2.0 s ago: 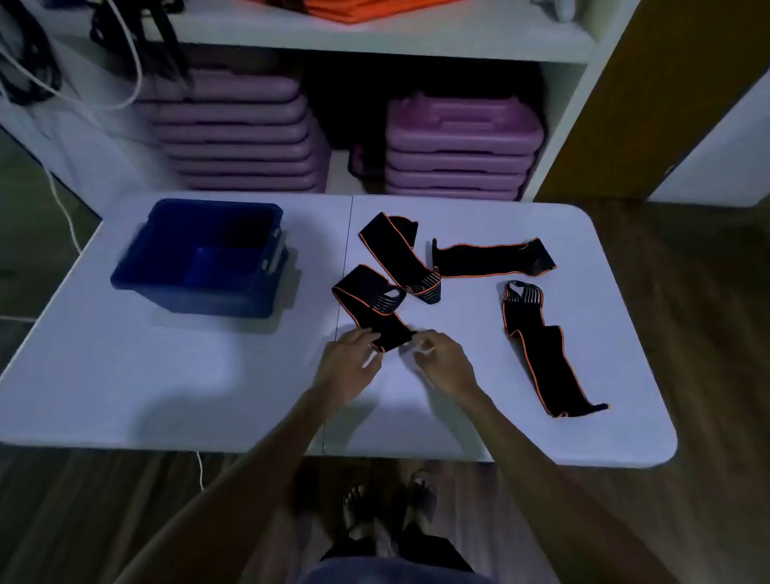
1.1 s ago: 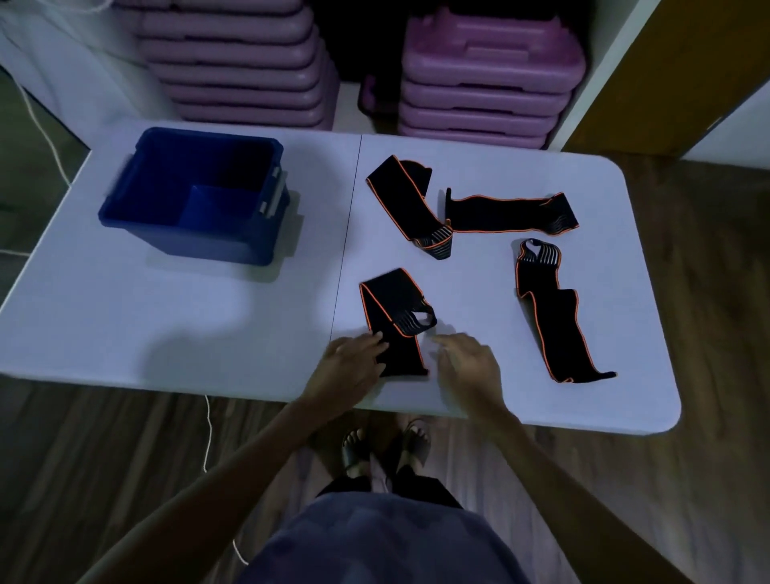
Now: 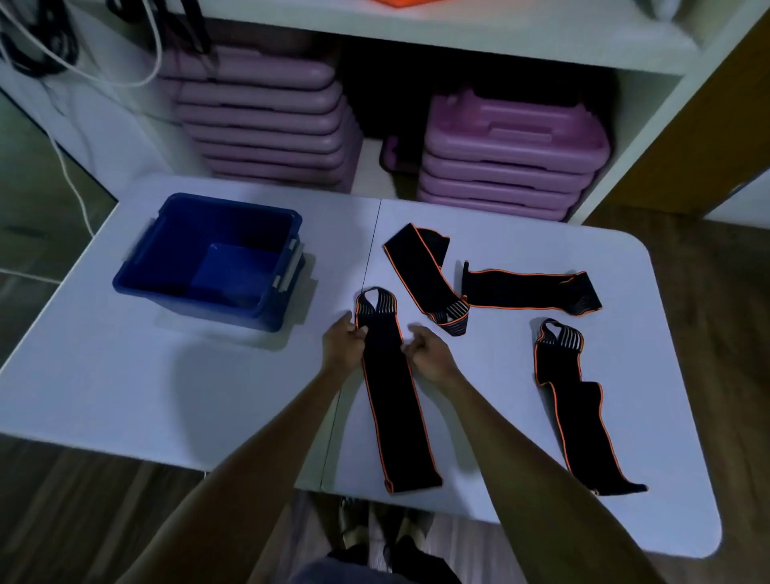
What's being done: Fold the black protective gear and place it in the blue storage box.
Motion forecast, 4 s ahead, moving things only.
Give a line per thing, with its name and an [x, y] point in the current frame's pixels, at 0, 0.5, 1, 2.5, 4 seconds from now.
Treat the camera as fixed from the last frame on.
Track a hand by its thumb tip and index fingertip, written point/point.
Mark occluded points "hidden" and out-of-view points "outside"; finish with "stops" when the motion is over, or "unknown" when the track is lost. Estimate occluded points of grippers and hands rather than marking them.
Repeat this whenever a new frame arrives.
black wrist wrap with orange trim: [395, 395] [389, 387] [388, 388] [385, 408] [385, 408]
black wrist wrap with orange trim: [423, 275] [423, 275] [423, 275] [439, 294] [462, 324]
left hand: [365, 330]/[358, 321] [372, 356]/[359, 332] [372, 454]/[376, 422] [445, 329]/[450, 329] [462, 317]/[467, 303]
right hand: [408, 345]/[408, 332] [389, 364]/[397, 334] [415, 466]/[408, 442] [484, 355]/[483, 359] [481, 315]/[468, 343]

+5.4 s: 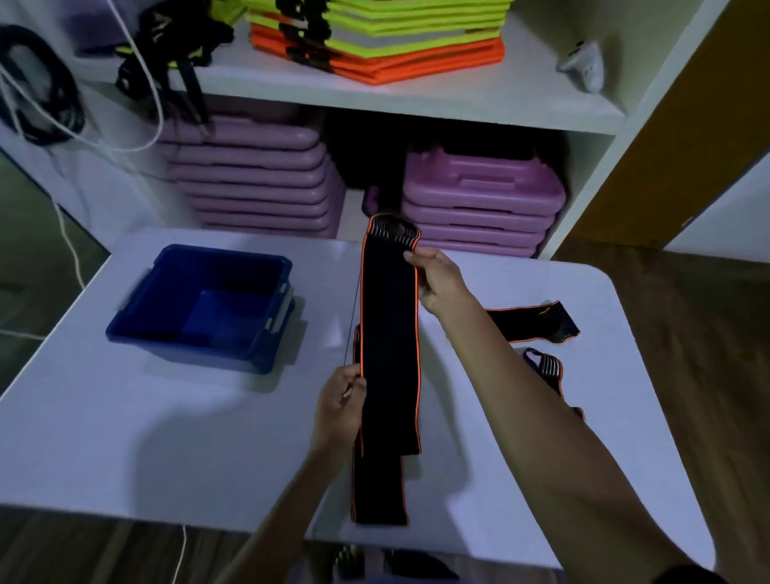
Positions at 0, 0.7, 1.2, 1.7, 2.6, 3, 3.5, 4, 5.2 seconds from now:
black wrist wrap with orange trim: [378, 482] [378, 482] [378, 482] [379, 446] [381, 389] [384, 393] [378, 401] [378, 403] [380, 377]
black wrist wrap with orange trim: [390, 340] [376, 431] [377, 436] [376, 425] [385, 389] [386, 391] [382, 397] [382, 398] [383, 376]
left hand: [360, 379]/[374, 372] [348, 475]/[350, 449] [350, 483]/[359, 440] [349, 473]/[358, 431] [361, 409]/[362, 387] [358, 421]/[357, 442] [358, 500]/[372, 454] [368, 455]/[374, 442] [365, 427]/[355, 417]
right hand: [402, 260]/[407, 253] [398, 362]/[397, 356] [390, 355]/[392, 366] [387, 345]/[385, 347] [413, 372]/[407, 374] [418, 415]/[411, 424] [377, 519]/[387, 470] [389, 460]/[384, 457] [392, 424]/[391, 421]

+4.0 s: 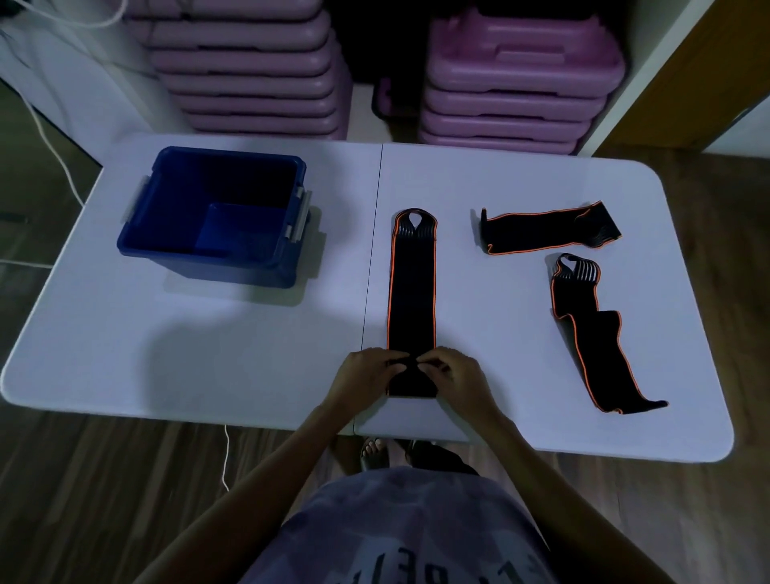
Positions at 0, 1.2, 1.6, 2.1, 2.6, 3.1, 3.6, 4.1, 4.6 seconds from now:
black wrist wrap with orange trim: [413, 308] [417, 268] [417, 263] [416, 258] [416, 253] [419, 251] [423, 268] [421, 272] [419, 280]
black wrist wrap with orange trim: [413, 306] [413, 281] [413, 277] [414, 273] [414, 264] [415, 260] [419, 274] [418, 275] [416, 283]
left hand: [401, 361]/[405, 348] [395, 335]/[384, 326] [396, 318]/[387, 316] [401, 324]/[401, 323] [407, 313]/[400, 308] [402, 291]/[386, 295] [414, 323]/[400, 293] [413, 332]/[402, 290] [406, 309]/[400, 303]
right hand: [422, 365]/[417, 361] [424, 331]/[422, 329] [426, 319]/[426, 318] [421, 347]/[423, 326] [424, 315]/[420, 309] [424, 293]/[428, 295] [431, 307]/[431, 304] [422, 326]/[426, 298] [427, 312]/[431, 320]

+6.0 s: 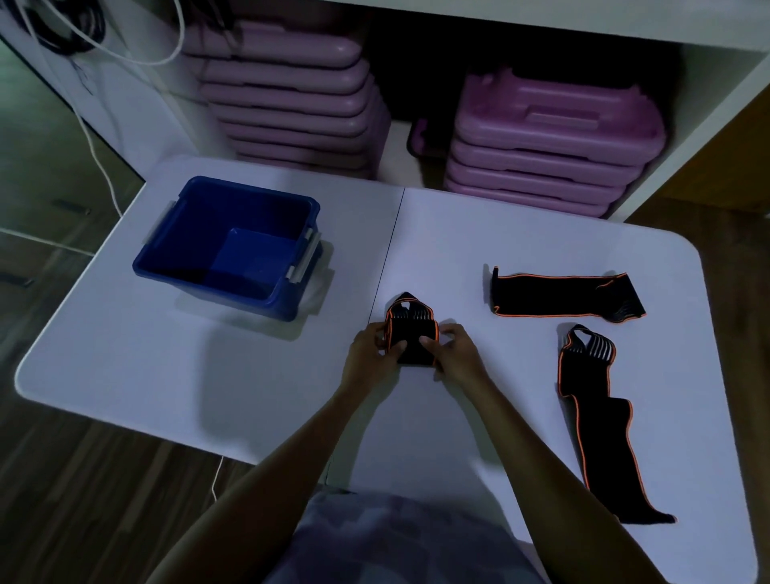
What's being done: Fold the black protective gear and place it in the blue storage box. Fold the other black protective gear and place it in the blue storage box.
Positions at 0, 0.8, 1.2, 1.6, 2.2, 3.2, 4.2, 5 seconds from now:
black wrist wrap with orange trim: [411, 335] [277, 369] [198, 337] [188, 333] [179, 335] stops
black wrist wrap with orange trim: [411, 332] [277, 369] [198, 337] [188, 333] [179, 335] stops
black wrist wrap with orange trim: [565, 296] [565, 296] [565, 296] [565, 296] [565, 296] [471, 312] [431, 375] [427, 353]
left hand: [401, 340]/[391, 326] [249, 367]/[252, 365] [167, 326]/[168, 338] [150, 330]/[146, 327] [417, 325]/[420, 334] [445, 382]/[437, 357] [430, 317]/[435, 303] [415, 320]/[398, 306]
right hand: [420, 339]/[435, 335] [280, 380]/[290, 384] [189, 345]/[202, 345] [185, 343]/[200, 341] [462, 360]/[451, 364] [474, 326]/[474, 305] [454, 310]/[452, 307] [430, 330]/[439, 302]

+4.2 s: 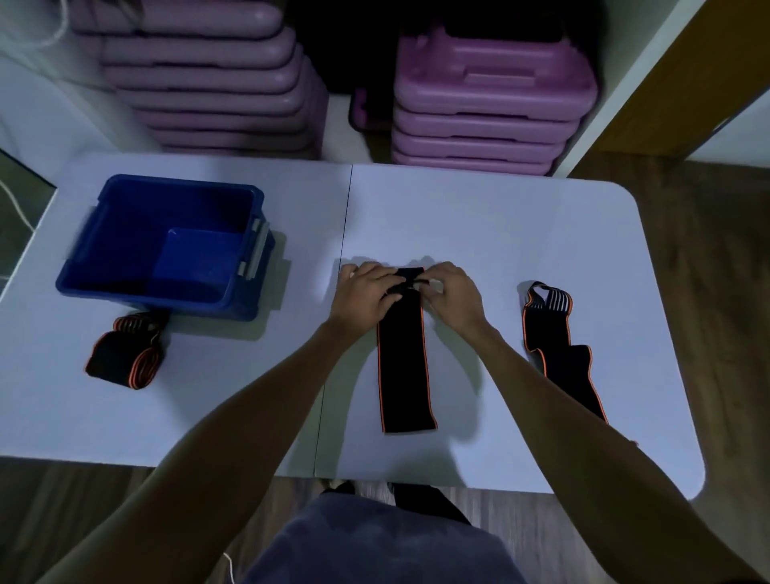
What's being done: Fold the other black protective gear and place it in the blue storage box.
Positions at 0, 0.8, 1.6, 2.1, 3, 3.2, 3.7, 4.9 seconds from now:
black wrist wrap with orange trim: [404, 352] [398, 331] [399, 336] [393, 329] stops
black wrist wrap with orange trim: [564, 364] [564, 364] [564, 364] [566, 371] [470, 303] [421, 327] [392, 333] [392, 332]
left hand: [395, 295]/[399, 280] [381, 300]/[363, 289] [402, 331]/[387, 306] [551, 379]/[543, 396] [452, 325]/[454, 326] [396, 339]/[399, 336] [367, 372]/[378, 369] [377, 331]/[363, 316]
right hand: [418, 284]/[415, 281] [397, 308]/[402, 278] [429, 366]/[434, 333] [555, 324]/[559, 318] [481, 219]/[485, 215] [426, 244]/[431, 239] [403, 270]/[403, 260] [404, 257]/[401, 256]

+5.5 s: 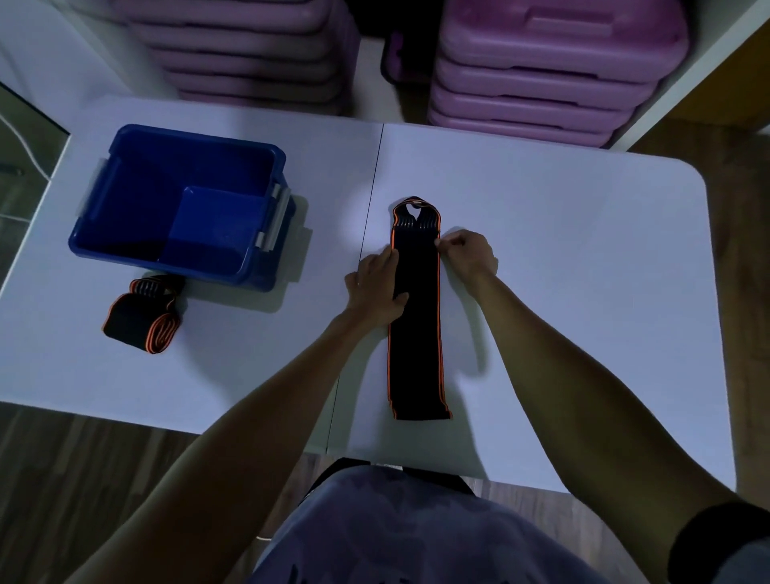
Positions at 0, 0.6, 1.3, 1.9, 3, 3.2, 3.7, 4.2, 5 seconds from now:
black wrist wrap with orange trim: [416, 315] [423, 307] [427, 325] [428, 325] [425, 310] [426, 306] [425, 310] [425, 298] [424, 305]
black wrist wrap with orange trim: [416, 312] [423, 304] [427, 318] [427, 315] [425, 301] stops
left hand: [404, 294]/[392, 249] [393, 323]/[405, 339] [392, 378]/[400, 393] [414, 382]/[417, 377] [411, 352]/[403, 350] [405, 336]/[404, 333] [411, 367]/[407, 338] [406, 319]/[386, 335] [419, 330]/[408, 319]
right hand: [441, 241]/[439, 247] [459, 311]/[452, 320] [455, 370]/[440, 387] [439, 388]/[427, 372] [439, 357]/[433, 349] [440, 343]/[432, 339] [431, 370]/[435, 339] [438, 339]/[447, 333] [444, 327]/[440, 328]

